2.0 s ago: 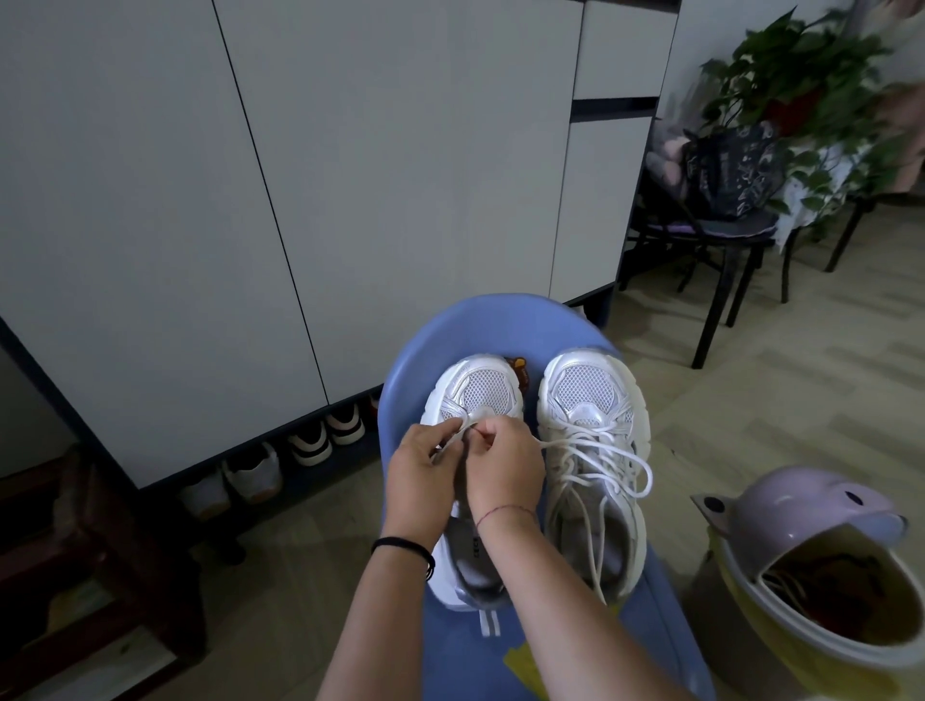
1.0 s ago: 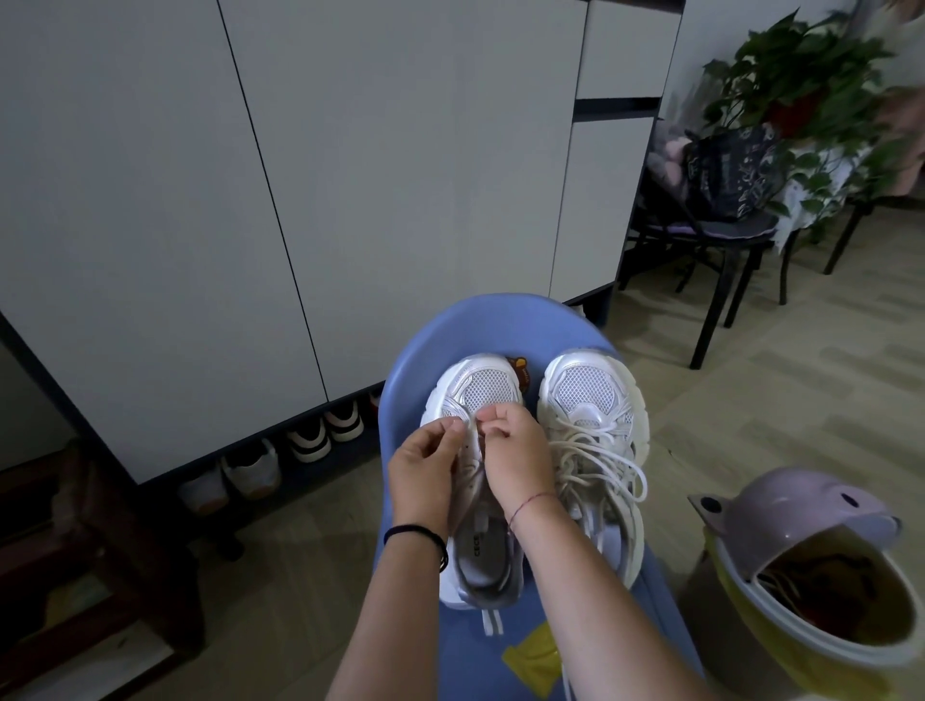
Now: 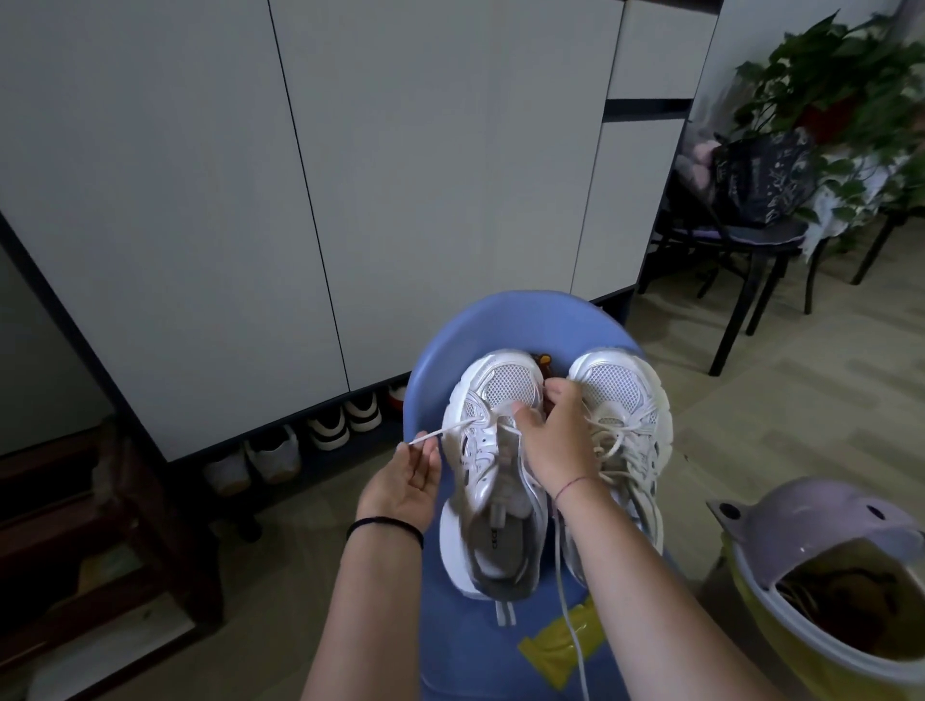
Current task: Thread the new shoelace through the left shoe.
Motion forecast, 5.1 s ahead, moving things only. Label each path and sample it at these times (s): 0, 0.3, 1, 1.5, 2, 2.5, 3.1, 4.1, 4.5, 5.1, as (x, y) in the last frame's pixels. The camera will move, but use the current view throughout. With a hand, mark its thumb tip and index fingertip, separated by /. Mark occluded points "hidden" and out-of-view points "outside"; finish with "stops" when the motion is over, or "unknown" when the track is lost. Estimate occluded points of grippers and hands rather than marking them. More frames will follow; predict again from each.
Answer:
white shoelace: (484, 421) (457, 424) (466, 413) (439, 413) (494, 423) (457, 420) (487, 419) (451, 421) (481, 423) (469, 425)
left hand: (412, 442)/(428, 439) (356, 452)/(364, 452) (452, 415)/(455, 428) (340, 410)/(364, 413) (478, 416)/(476, 413) (376, 433)/(391, 437) (462, 409)/(465, 427) (386, 425)/(405, 438) (476, 419)/(469, 433) (450, 429)/(455, 449)
right hand: (519, 399)/(539, 379) (518, 397)/(538, 373) (529, 402)/(541, 367) (518, 416)/(537, 376) (526, 406)/(541, 373) (545, 397)/(537, 374) (531, 401)/(541, 371) (521, 400)/(529, 356) (534, 400)/(529, 355) (528, 399)/(533, 364)

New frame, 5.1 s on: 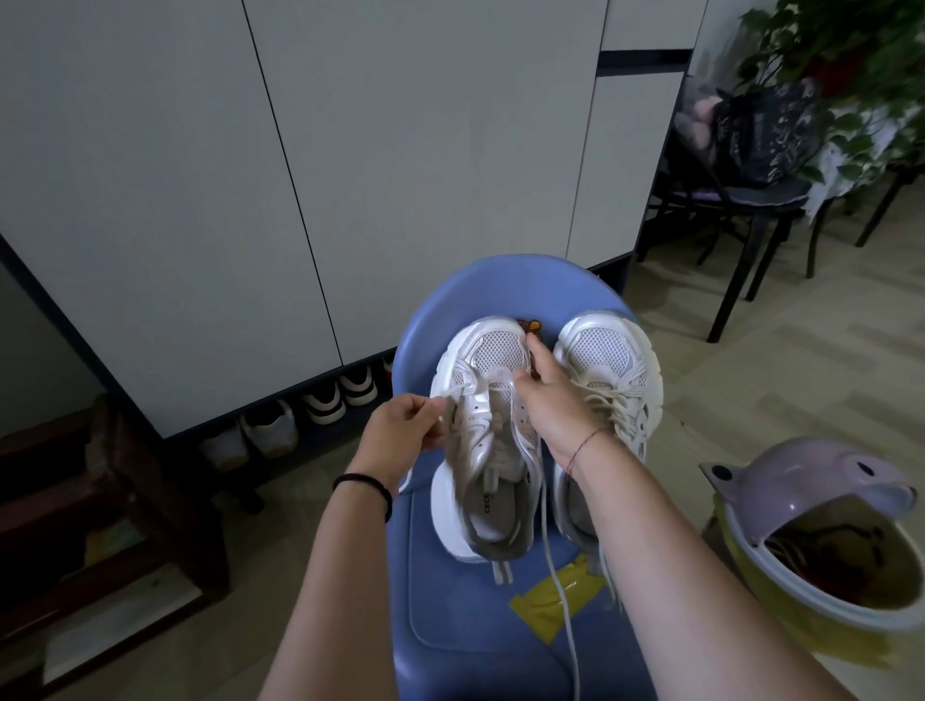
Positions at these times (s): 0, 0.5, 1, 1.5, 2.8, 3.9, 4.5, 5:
white shoelace: (457, 393) (453, 501) (449, 479) (456, 441) (441, 469) (428, 432) (443, 490) (496, 495)
left hand: (437, 398)/(443, 418) (437, 505)/(458, 531) (441, 473)/(448, 486) (466, 401)/(463, 419) (462, 448)/(467, 476) (436, 411)/(439, 418) (462, 472)/(475, 495) (514, 536)/(523, 566)
right hand: (516, 365)/(521, 330) (506, 446)/(513, 429) (512, 464)/(521, 452) (540, 430)/(532, 412) (522, 391)/(516, 402) (527, 394)/(521, 396) (522, 396)/(517, 404) (526, 397)/(521, 404)

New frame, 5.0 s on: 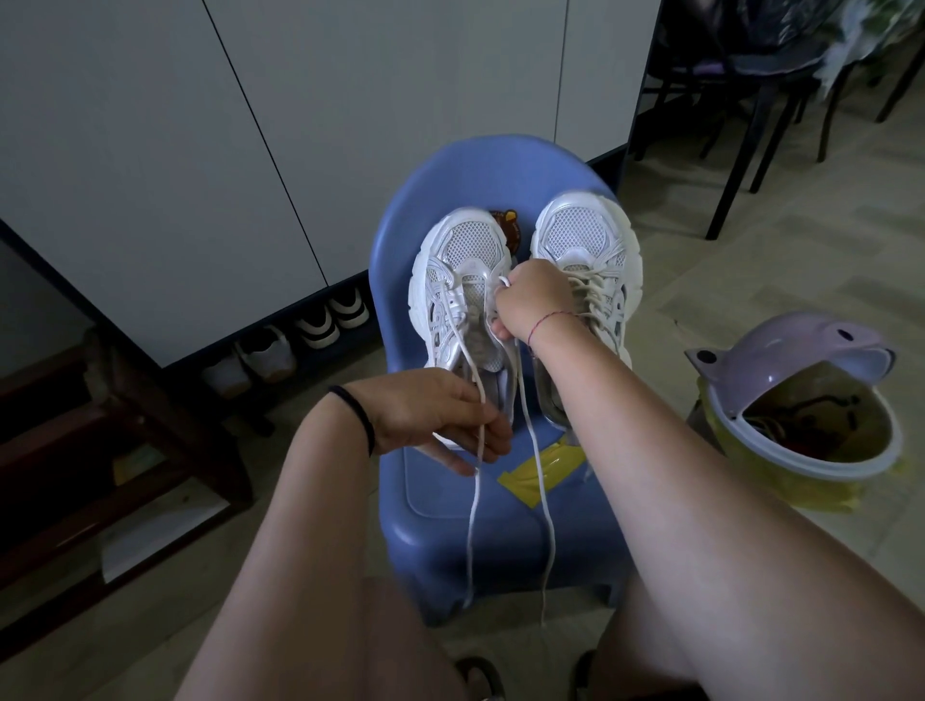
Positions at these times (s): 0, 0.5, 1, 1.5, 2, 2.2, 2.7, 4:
white shoelace: (477, 382) (457, 360) (435, 334) (421, 334) (440, 360) (432, 347) (520, 311) (487, 266)
left hand: (492, 412)/(502, 438) (457, 335)/(454, 376) (431, 296)/(438, 310) (415, 298)/(426, 305) (446, 330)/(448, 351) (440, 321)/(441, 342) (443, 282)/(441, 286) (469, 303)/(483, 317)
right hand: (504, 289)/(501, 298) (509, 292)/(501, 302) (508, 292)/(502, 291) (508, 293)/(502, 291) (507, 294)/(498, 298) (507, 297)/(502, 300) (503, 300)/(504, 307) (519, 260)/(504, 270)

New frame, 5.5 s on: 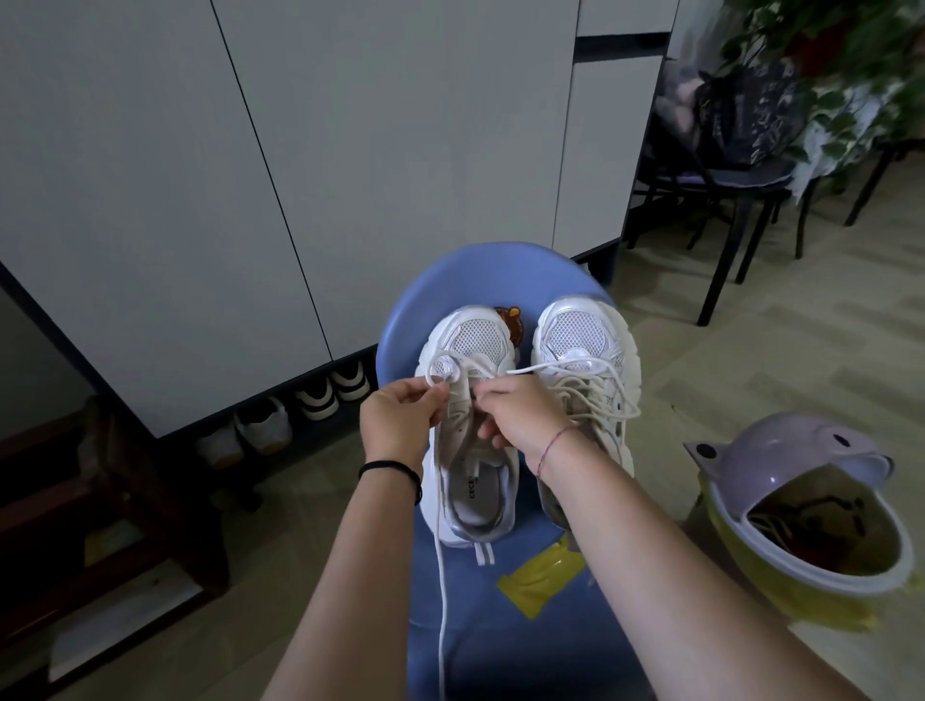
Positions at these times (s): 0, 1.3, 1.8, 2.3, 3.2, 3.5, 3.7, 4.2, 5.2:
white shoelace: (506, 371) (505, 372) (513, 375) (509, 420) (483, 379) (456, 426) (469, 443) (475, 383) (462, 461)
left hand: (443, 385)/(442, 387) (476, 400)/(451, 393) (452, 403)/(455, 431) (446, 405)/(448, 430) (432, 403)/(434, 423) (427, 401)/(432, 406) (424, 402)/(428, 398) (425, 401)/(431, 397) (433, 399)/(447, 402)
right hand: (482, 399)/(463, 407) (467, 401)/(454, 397) (477, 397)/(469, 421) (573, 449)/(565, 468) (448, 399)/(450, 422) (467, 434)/(467, 450) (504, 523)/(506, 531) (460, 406)/(441, 397) (500, 541)/(502, 544)

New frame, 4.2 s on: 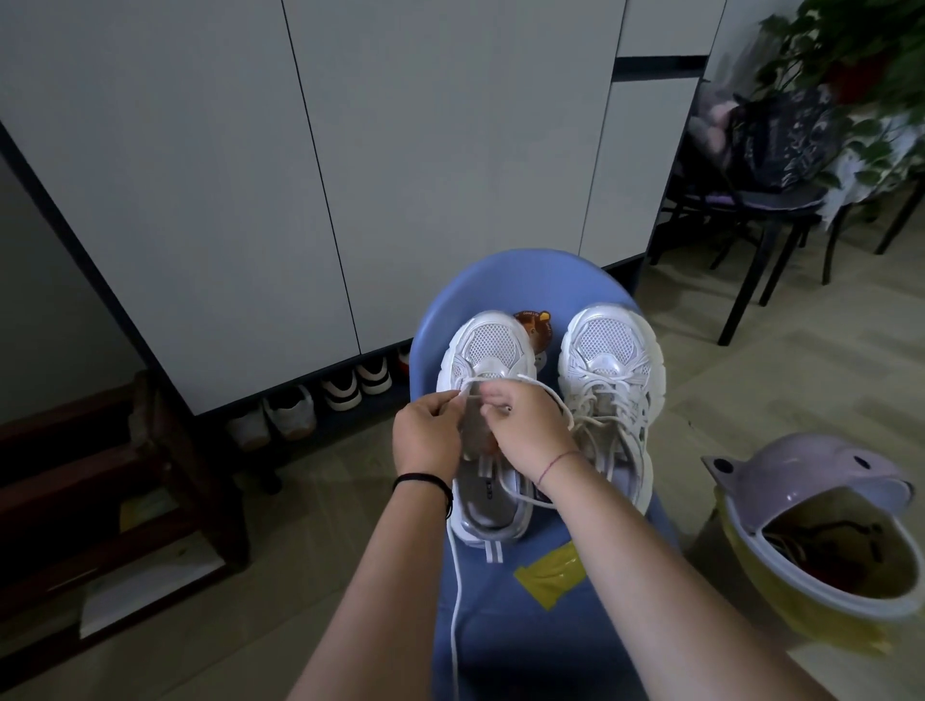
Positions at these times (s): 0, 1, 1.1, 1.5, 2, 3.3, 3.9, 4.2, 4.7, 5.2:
white sneaker: (486, 426) (499, 427) (497, 428) (491, 429) (490, 427) (499, 405) (505, 399) stops
white shoelace: (506, 380) (493, 450) (479, 458) (479, 417) (482, 442) (491, 392) (493, 396) (498, 402) (468, 465) (475, 425)
left hand: (457, 395)/(462, 391) (464, 393)/(479, 396) (467, 392)/(478, 397) (464, 394)/(471, 391) (460, 396)/(473, 395) (484, 383)/(474, 378) (477, 376)/(479, 419) (484, 374)/(493, 391) (470, 373)/(482, 401) (473, 362)/(490, 355)
right hand: (491, 400)/(472, 391) (525, 528)/(529, 529) (508, 486)/(513, 496) (482, 404)/(475, 428) (495, 463)/(496, 470) (511, 400)/(517, 389) (509, 399)/(526, 369) (514, 403)/(527, 384) (518, 401)/(531, 388) (484, 440)/(483, 447)

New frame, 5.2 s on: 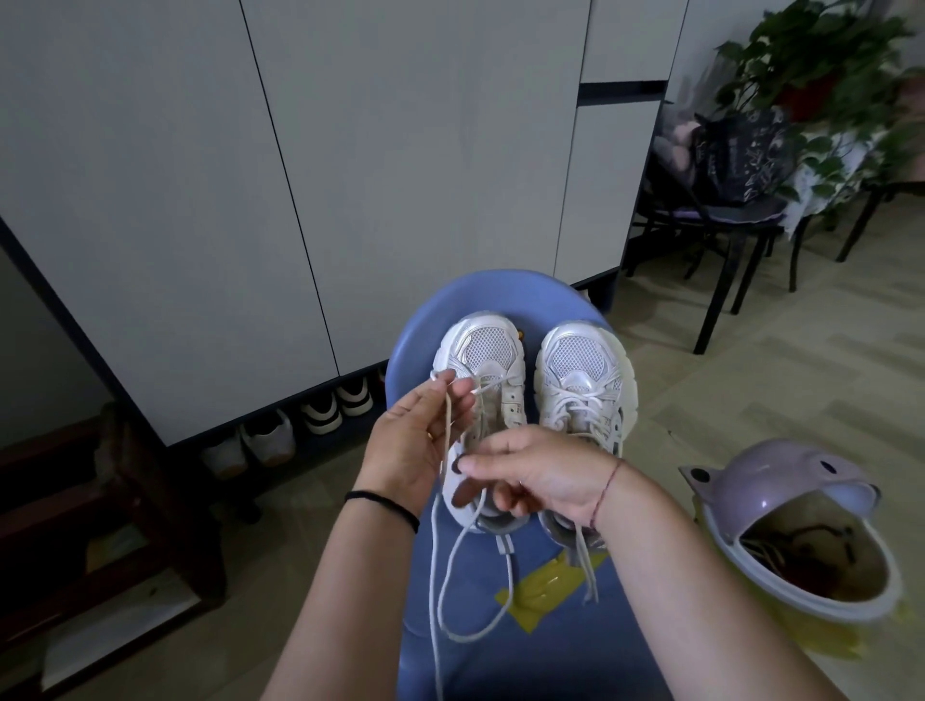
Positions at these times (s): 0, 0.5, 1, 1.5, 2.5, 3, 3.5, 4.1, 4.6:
white shoelace: (448, 448) (474, 431) (491, 408) (519, 411) (522, 382) (528, 376) (525, 378) (511, 381) (507, 380)
left hand: (445, 384)/(462, 377) (472, 390)/(492, 415) (503, 407)/(511, 431) (508, 428)/(518, 439) (510, 401)/(508, 422) (496, 394)/(510, 407) (513, 402)/(515, 406) (493, 412)/(492, 413) (492, 410)/(492, 414)
right hand: (456, 463)/(456, 471) (463, 434)/(465, 446) (500, 395)/(490, 402) (526, 388)/(517, 395) (523, 395)/(519, 402) (540, 382)/(534, 379) (532, 384)/(526, 384) (508, 393)/(504, 390) (504, 393)/(500, 390)

